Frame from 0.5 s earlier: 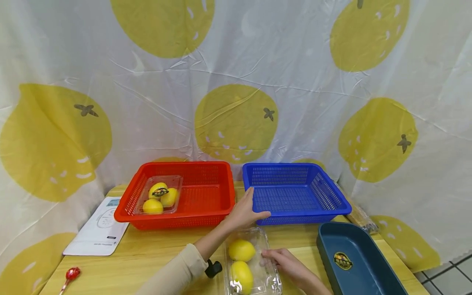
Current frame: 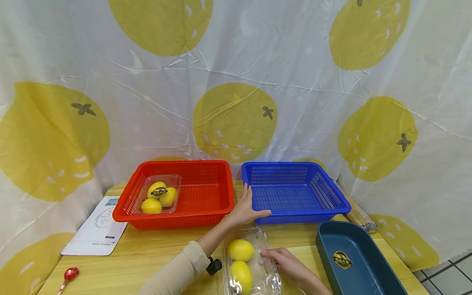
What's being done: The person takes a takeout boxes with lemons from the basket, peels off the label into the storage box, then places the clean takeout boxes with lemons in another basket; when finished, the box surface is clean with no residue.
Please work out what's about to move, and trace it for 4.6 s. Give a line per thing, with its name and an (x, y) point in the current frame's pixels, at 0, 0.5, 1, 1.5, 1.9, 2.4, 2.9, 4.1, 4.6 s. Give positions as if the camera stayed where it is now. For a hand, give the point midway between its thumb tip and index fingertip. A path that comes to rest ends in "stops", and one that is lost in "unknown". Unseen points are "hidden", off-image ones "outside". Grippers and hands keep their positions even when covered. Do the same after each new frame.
clear plastic box with two lemons: (251, 263) (251, 262) (258, 267) (268, 272) (283, 265) (293, 245) (302, 205) (305, 183) (305, 186)
right hand: (255, 255) (255, 257) (263, 262) (275, 266) (288, 257) (298, 233) (310, 195) (317, 175) (315, 175)

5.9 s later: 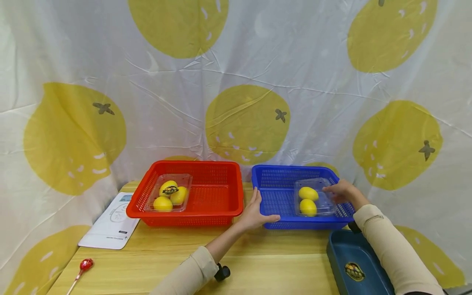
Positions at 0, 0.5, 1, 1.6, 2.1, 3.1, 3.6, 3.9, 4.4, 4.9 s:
right hand: (325, 192) (324, 196) (325, 192) (325, 194) (320, 191) (235, 192) (209, 190) (205, 188) (195, 181) (182, 183)

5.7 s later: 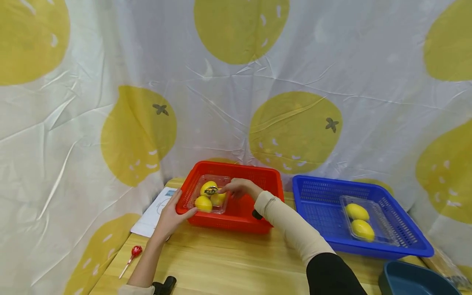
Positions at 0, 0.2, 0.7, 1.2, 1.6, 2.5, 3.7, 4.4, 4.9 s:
clear plastic box with three lemons: (210, 194) (211, 194) (212, 191) (217, 188) (222, 185) (249, 188) (291, 237) (294, 273) (293, 285)
round black and gold label sticker: (211, 191) (211, 190) (212, 186) (216, 182) (222, 176) (251, 180) (295, 232) (296, 267) (294, 280)
right hand: (218, 193) (217, 193) (218, 186) (221, 183) (228, 182) (259, 185) (314, 243) (308, 272) (306, 284)

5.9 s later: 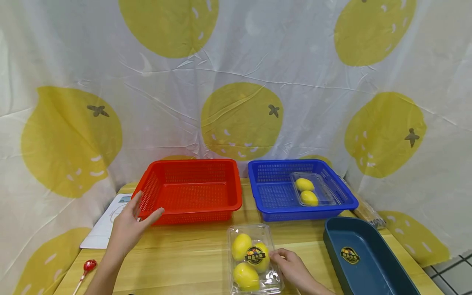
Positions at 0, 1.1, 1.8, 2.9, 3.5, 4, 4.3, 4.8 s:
left hand: (148, 200) (229, 244) stops
right hand: (266, 255) (263, 254) (266, 245) (245, 251) (246, 250) (246, 248) stops

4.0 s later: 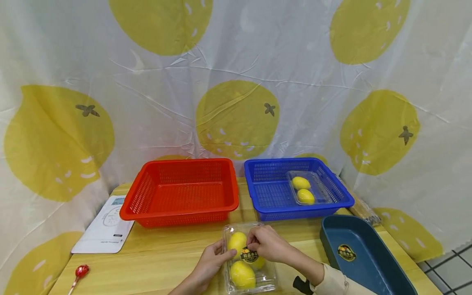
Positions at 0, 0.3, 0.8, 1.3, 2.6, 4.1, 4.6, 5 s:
round black and gold label sticker: (249, 255) (250, 255) (250, 255) (251, 254) (255, 252) (256, 248) (279, 251) (305, 248)
right hand: (244, 249) (246, 248) (247, 249) (247, 248) (251, 247) (254, 250) (277, 252) (303, 249)

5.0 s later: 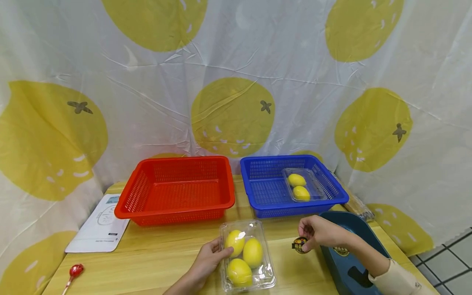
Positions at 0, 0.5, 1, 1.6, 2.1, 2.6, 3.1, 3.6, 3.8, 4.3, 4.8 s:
round black and gold label sticker: (300, 244) (338, 251) (347, 267) stops
right hand: (298, 245) (337, 252) (344, 266) (345, 267) (347, 268) (345, 267) (321, 243) (290, 237) (278, 239) (259, 244) (251, 251)

